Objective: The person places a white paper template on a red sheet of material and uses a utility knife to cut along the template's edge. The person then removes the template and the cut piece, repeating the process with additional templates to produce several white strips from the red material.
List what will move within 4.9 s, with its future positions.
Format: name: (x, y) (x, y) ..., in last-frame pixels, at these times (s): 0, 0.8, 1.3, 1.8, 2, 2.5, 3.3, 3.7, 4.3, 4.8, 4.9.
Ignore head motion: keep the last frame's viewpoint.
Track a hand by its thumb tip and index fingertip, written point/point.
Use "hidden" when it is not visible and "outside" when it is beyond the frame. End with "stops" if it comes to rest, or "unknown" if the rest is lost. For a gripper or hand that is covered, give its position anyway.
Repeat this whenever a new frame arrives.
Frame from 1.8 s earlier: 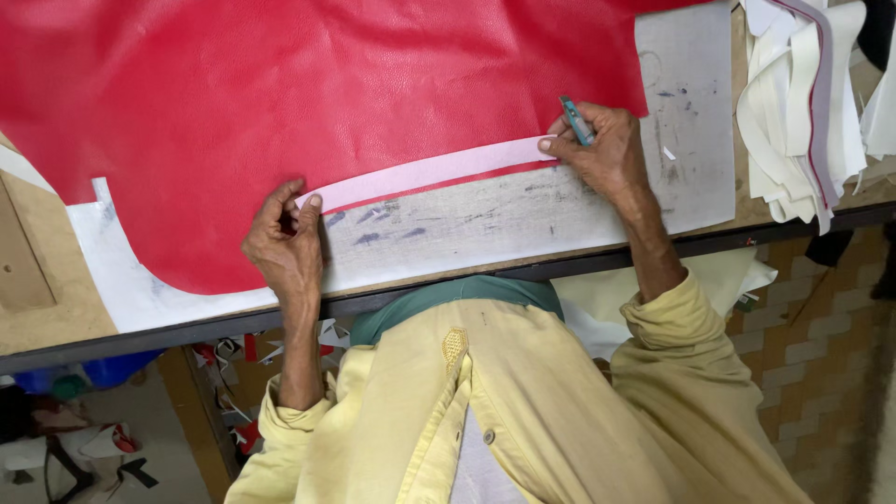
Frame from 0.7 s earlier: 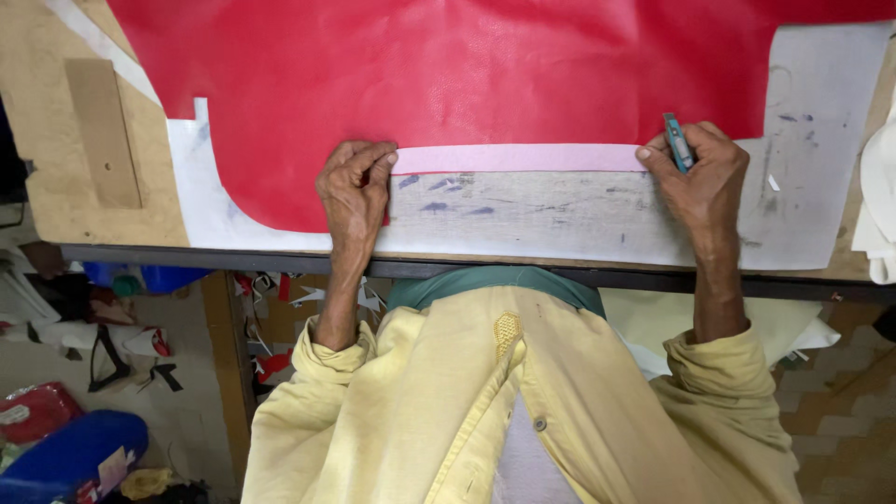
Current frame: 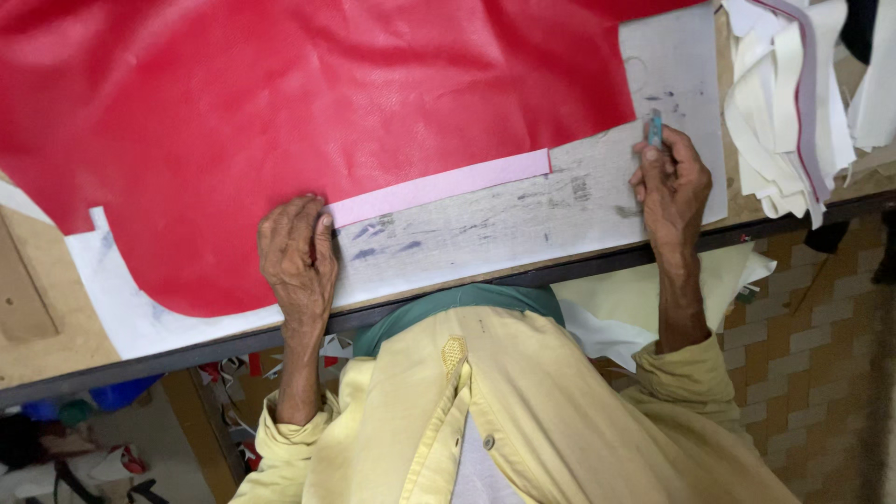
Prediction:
teal utility knife: (654, 140) (635, 211) (642, 170) (476, 159) (458, 155) (477, 161) (612, 150) (663, 132) (448, 158) (371, 176) (373, 177)
left hand: (327, 213)/(320, 200) (481, 171)/(485, 142) (497, 197)/(503, 177) (452, 235)/(425, 201) (459, 236)/(428, 198) (472, 245)/(446, 202) (534, 239)/(504, 172) (532, 227)/(504, 169) (382, 247)/(342, 209) (393, 254)/(355, 213) (396, 256)/(358, 213)
right hand: (647, 147)/(645, 132) (629, 196)/(621, 191) (628, 164)/(631, 142) (453, 171)/(419, 165) (422, 170)/(403, 166) (425, 183)/(414, 175) (574, 153)/(560, 145) (657, 138)/(650, 122) (461, 154)/(423, 152) (346, 197)/(317, 188) (346, 198)/(320, 188)

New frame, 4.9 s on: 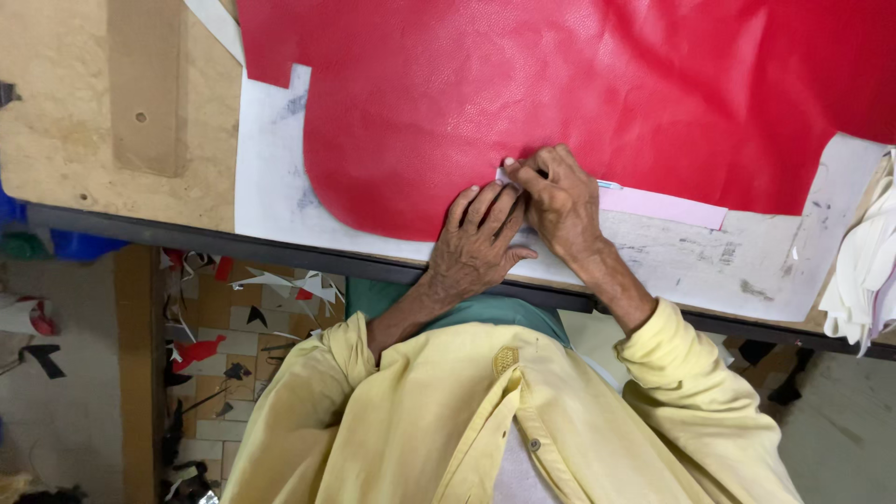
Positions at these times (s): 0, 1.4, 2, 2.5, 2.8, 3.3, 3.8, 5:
teal utility knife: (567, 178) (698, 201) (498, 217) (492, 224) (495, 243) (684, 300) hidden hidden
straight pink template with matching red strip: (613, 199) (613, 199) (613, 199) (613, 199) (613, 199) (613, 199) (618, 204) (770, 214)
left hand: (536, 255)/(522, 201) (570, 247)/(574, 194) (469, 173)/(507, 120) (483, 185)/(512, 183) (486, 187)/(515, 185) (473, 196)/(503, 184) (567, 221)/(578, 175) (675, 187)/(665, 174)
right hand: (521, 183)/(509, 164) (690, 204)/(689, 195) (493, 216)/(497, 187) (484, 220)/(497, 189) (491, 256)/(505, 210) (677, 302)/(710, 284) (679, 249)/(694, 225) (818, 246)/(862, 227)

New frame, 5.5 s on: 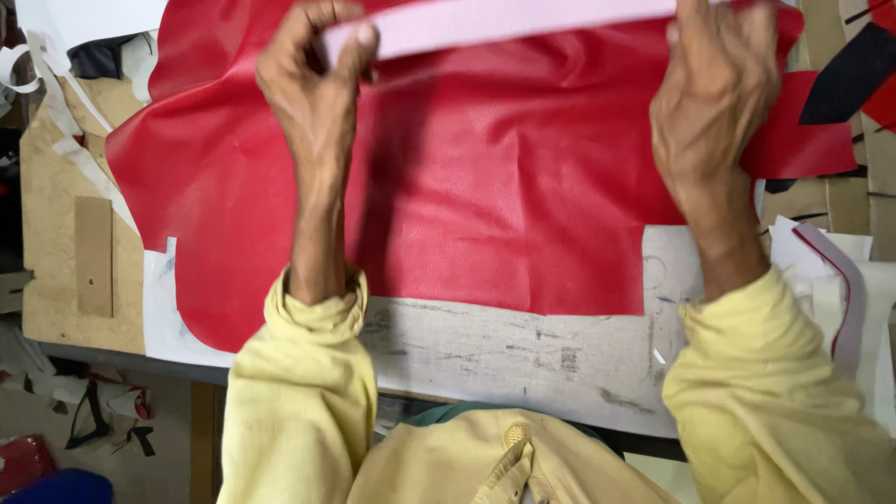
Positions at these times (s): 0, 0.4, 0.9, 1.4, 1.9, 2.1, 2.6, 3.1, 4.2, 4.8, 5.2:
red leather sheet: (448, 154) (448, 154) (425, 146) (422, 174) (315, 158) (337, 206) (409, 222) (397, 169) stops
teal utility knife: hidden (729, 14) (703, 331) (644, 334) (742, 427) (658, 446) (600, 408) (740, 400) (750, 386) (789, 431) (789, 431)
straight pink template with matching red strip: (518, 15) hidden hidden hidden hidden hidden hidden hidden outside stops
bunch of curved pink, red and white strips: (851, 301) (851, 301) (851, 301) (851, 301) (851, 301) (851, 301) (851, 301) (851, 301) (851, 301) (813, 345) (809, 325)
left hand: (367, 24)/(352, 11) (297, 33)/outside (226, 288)/(183, 287) (181, 276)/(170, 259) outside outside (127, 349)/(98, 345) (334, 303)/(291, 266) (603, 410)/(604, 352) (727, 319)/(740, 306) (774, 304)/(809, 283)
right hand: (688, 26)/outside (727, 36)/(728, 28) (669, 294)/(682, 281) (618, 261)/(626, 266) (802, 286)/(803, 287) (659, 358)/(672, 321) (584, 350)/(615, 313) (731, 358)/(744, 333) (733, 387)/(748, 369) (848, 403)/(868, 393) (800, 367)/(853, 348)

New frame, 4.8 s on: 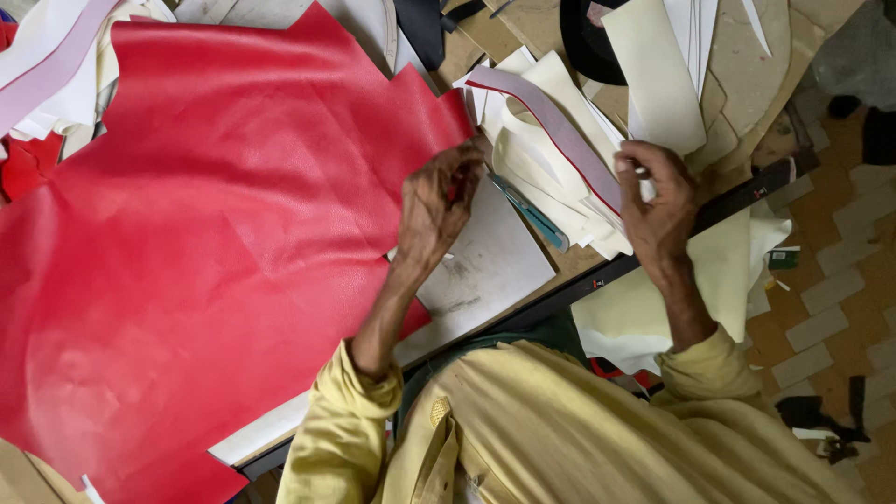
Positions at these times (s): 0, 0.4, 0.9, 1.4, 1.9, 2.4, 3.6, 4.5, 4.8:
bunch of curved pink, red and white strips: (567, 137) (557, 123) (587, 145) (660, 187) (814, 207) (794, 253) (775, 304) (788, 269) (615, 150)
long narrow white template strip: hidden hidden hidden hidden hidden hidden hidden (592, 190) (329, 170)
greyish-white template strip: hidden hidden hidden (587, 197) (587, 197) (591, 202) (686, 174) (782, 251) hidden
left hand: (476, 170)/(474, 153) (510, 130)/(511, 95) (516, 176)/(538, 154) (545, 181)/(575, 158) (558, 194)/(583, 180) (563, 197)/(581, 177) (648, 176)/(673, 161) (598, 202)/(600, 182) (318, 223)/(308, 196)
right hand: (617, 161)/(623, 143) (573, 161)/(589, 117) (597, 176)/(608, 128) (676, 177)/(682, 170) (875, 222)/(862, 222) (883, 226)/(863, 228) (747, 275)/(789, 234) (843, 274)/(836, 278) (594, 140)/(626, 126)

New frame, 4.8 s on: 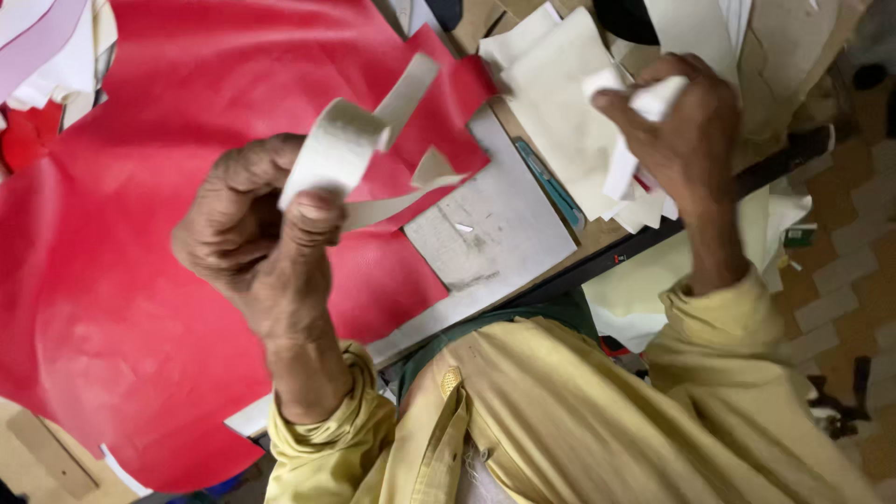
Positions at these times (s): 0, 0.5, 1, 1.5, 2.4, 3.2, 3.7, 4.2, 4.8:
bunch of curved pink, red and white strips: (633, 123) (570, 117) (590, 158) stops
long narrow white template strip: (343, 140) (312, 333) (392, 427) (268, 402) (269, 377) (288, 364) stops
small white triangular template: (434, 169) (394, 208) stops
left hand: (333, 196)/(321, 168) (325, 365)/(331, 356) (338, 475)/(335, 458) (170, 468)/(167, 460) (171, 427)/(163, 425) (226, 400)/(224, 399) (228, 400)/(225, 399) (230, 398)/(230, 399) (342, 329)/(341, 323)
right hand: (612, 112)/(645, 97) (555, 173)/(567, 113) (474, 357)/(475, 346) (415, 277)/(425, 268) (424, 248)/(428, 240) (438, 256)/(446, 253) (443, 251)/(451, 249) (483, 232)/(491, 218) (528, 227)/(538, 215)

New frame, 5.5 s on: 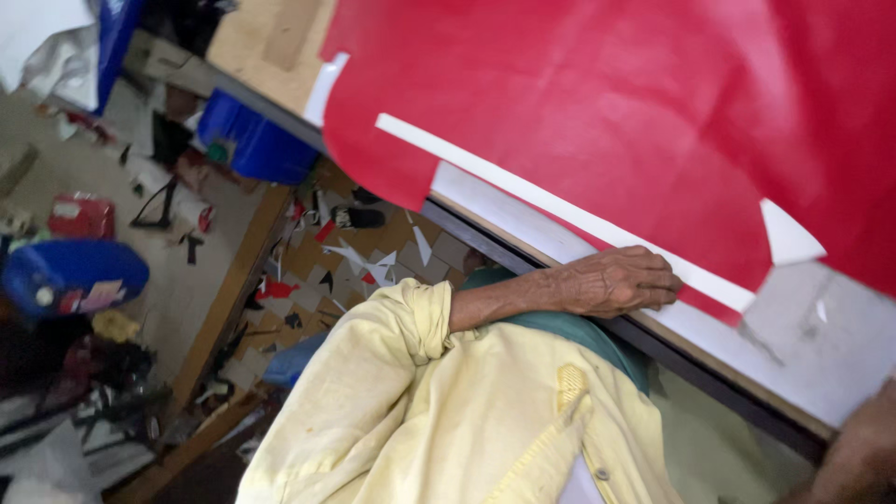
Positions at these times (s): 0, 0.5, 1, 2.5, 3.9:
teal utility knife: hidden hidden (802, 395) (793, 370) outside
left hand: (649, 305)/(677, 296) (430, 189)/(432, 178) (389, 150)/(391, 137) (452, 163)/(458, 147) (603, 319)/(621, 237)

